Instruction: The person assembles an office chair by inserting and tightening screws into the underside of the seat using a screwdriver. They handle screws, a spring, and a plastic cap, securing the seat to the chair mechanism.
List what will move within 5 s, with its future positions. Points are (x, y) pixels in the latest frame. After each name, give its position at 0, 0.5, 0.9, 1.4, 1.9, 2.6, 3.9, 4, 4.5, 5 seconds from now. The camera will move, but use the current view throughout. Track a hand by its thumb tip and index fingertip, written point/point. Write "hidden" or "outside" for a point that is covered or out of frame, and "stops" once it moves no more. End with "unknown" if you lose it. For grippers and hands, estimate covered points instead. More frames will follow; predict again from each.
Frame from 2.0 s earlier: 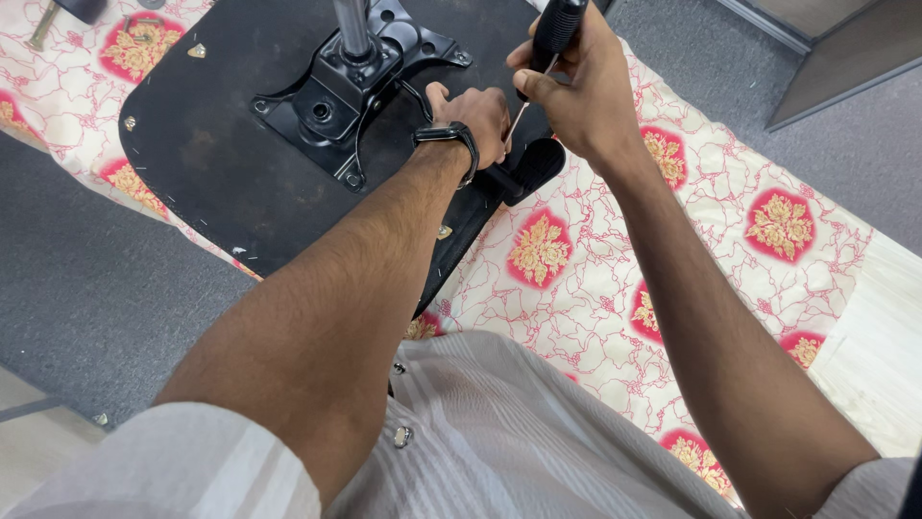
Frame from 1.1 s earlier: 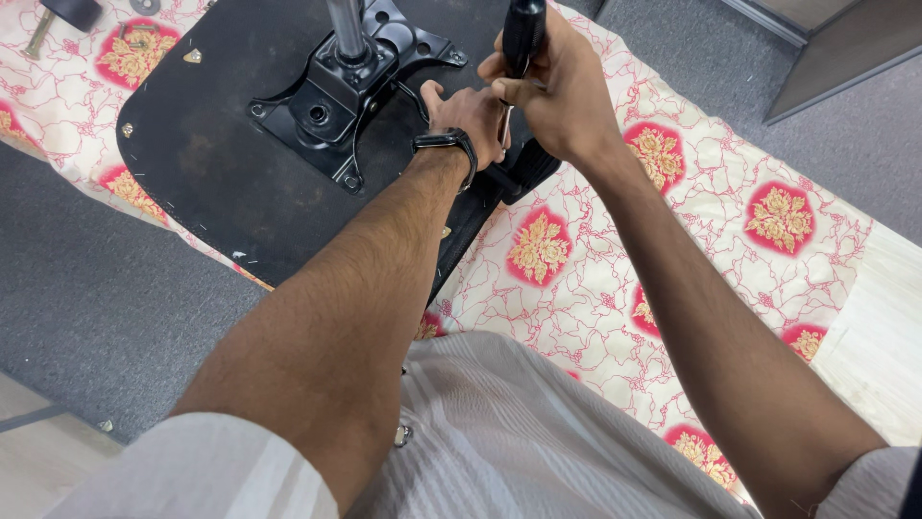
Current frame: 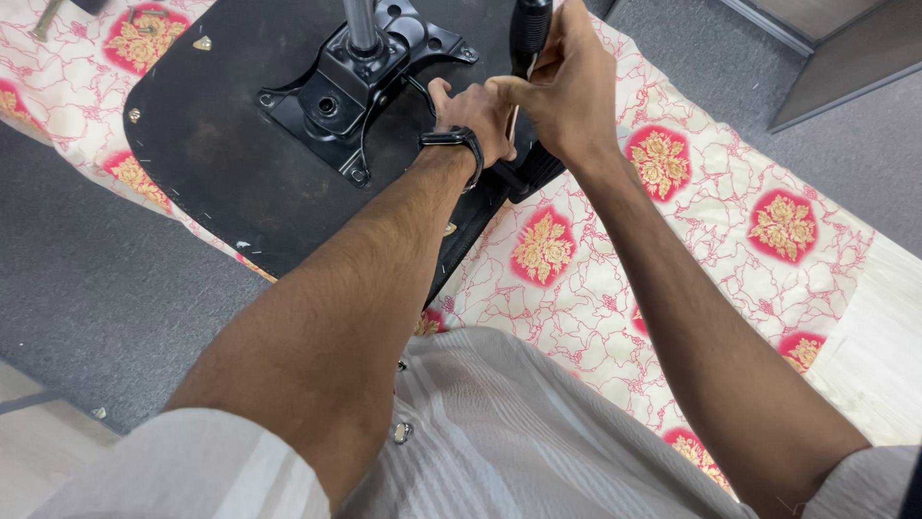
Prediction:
left hand: (512, 155)/(505, 131) (504, 138)/(508, 125) (507, 151)/(503, 134) (500, 141)/(499, 138) (500, 148)/(501, 137) (512, 156)/(504, 139) (516, 134)/(516, 100) (517, 148)/(509, 124) (513, 134)/(510, 127) (516, 141)/(512, 129)
right hand: (496, 79)/(535, 46) (491, 83)/(519, 47) (496, 85)/(534, 53) (480, 90)/(514, 53) (492, 80)/(507, 41) (497, 89)/(540, 65) (509, 93)/(517, 63) (507, 84)/(536, 57) (501, 93)/(538, 65) (502, 83)/(532, 50)

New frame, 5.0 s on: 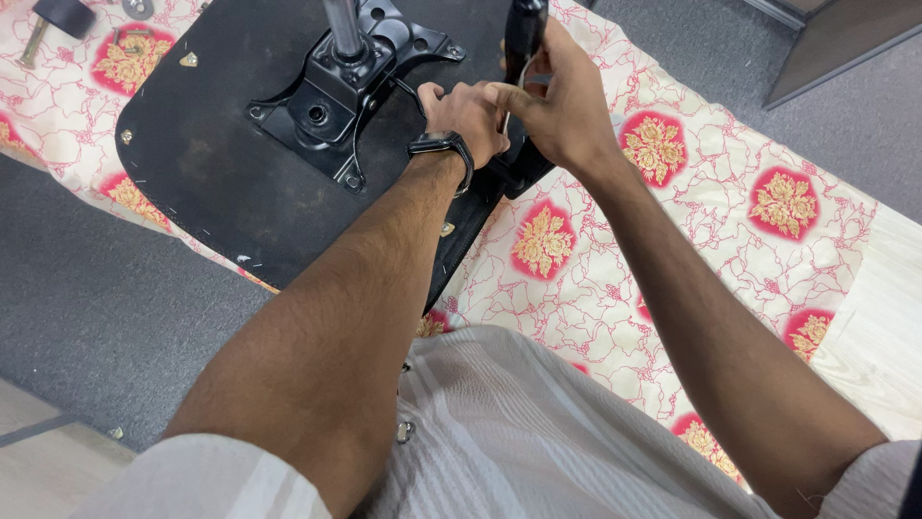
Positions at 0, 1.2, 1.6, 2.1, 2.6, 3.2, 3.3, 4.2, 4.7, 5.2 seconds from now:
black-handled screwdriver: (516, 68) (519, 65) (524, 71) (526, 77) (531, 74) (530, 80) (534, 82) (529, 84) (519, 83) (526, 80)
left hand: (502, 144)/(497, 133) (513, 123)/(487, 118) (516, 115)/(505, 109) (530, 100)/(522, 87) (535, 94)/(539, 84) (529, 112)/(530, 99) (532, 114)/(537, 89) (527, 115)/(530, 91) (526, 104)/(529, 85) (526, 111)/(531, 97)
right hand: (482, 89)/(509, 54) (498, 78)/(537, 44) (497, 75)/(532, 30) (505, 54)/(563, 41) (498, 53)/(524, 25) (504, 63)/(543, 22) (514, 54)/(580, 46) (509, 44)/(535, 42) (511, 51)/(518, 33) (517, 65)/(531, 39)

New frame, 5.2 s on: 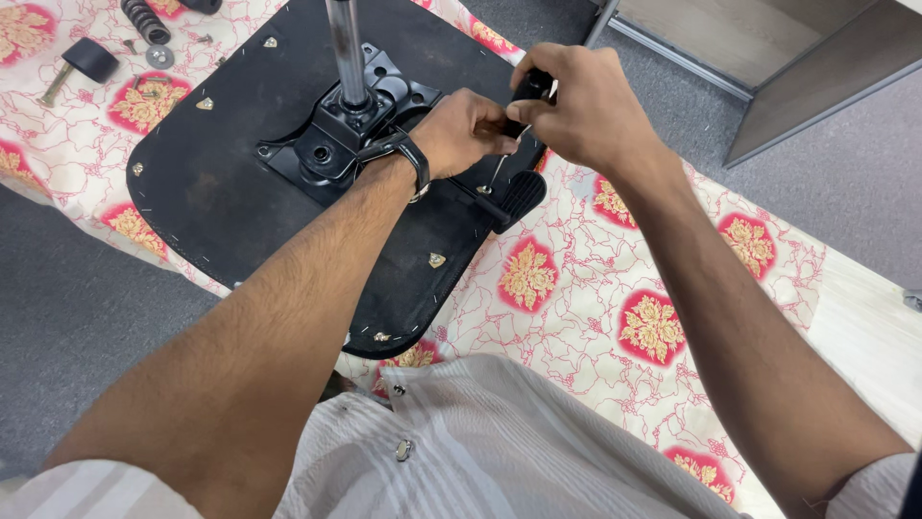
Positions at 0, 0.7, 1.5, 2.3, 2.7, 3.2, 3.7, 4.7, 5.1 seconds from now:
black-handled screwdriver: (517, 121) (499, 116) (511, 114) (514, 121) (525, 138) (524, 130) (515, 125) (520, 124) (522, 118)
left hand: (517, 148)/(521, 136) (511, 139)/(514, 133) (514, 144)/(518, 137) (518, 156)/(508, 140) (518, 167)/(517, 147) (517, 166)/(511, 145) (522, 153)/(516, 135) (517, 149)/(508, 145) (512, 140)/(518, 135)
right hand: (509, 107)/(522, 86) (505, 105)/(505, 62) (494, 108)/(519, 79) (503, 87)/(543, 83) (507, 78)/(548, 97) (514, 101)/(561, 107) (503, 102)/(545, 80) (519, 114)/(549, 93) (534, 127)/(538, 104)

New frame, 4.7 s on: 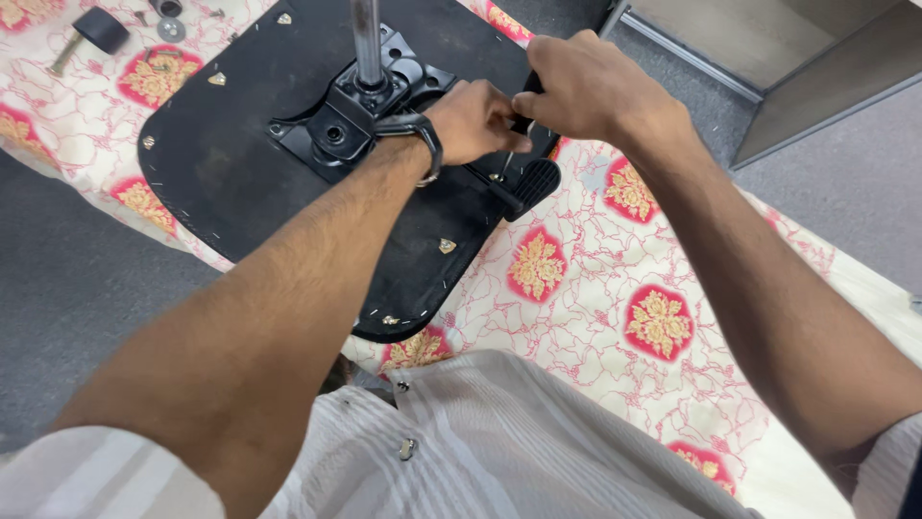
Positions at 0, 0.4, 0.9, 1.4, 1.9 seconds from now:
black-handled screwdriver: (524, 112) (526, 106) (511, 102) (427, 95) (283, 83)
left hand: (520, 138)/(511, 134) (515, 129)/(521, 124) (505, 123)/(505, 118) (393, 112)/(398, 140) (312, 107)/(322, 138)
right hand: (524, 102)/(555, 81) (539, 115)/(544, 92) (503, 98)/(528, 90) (403, 101)/(435, 85) (261, 81)/(297, 97)

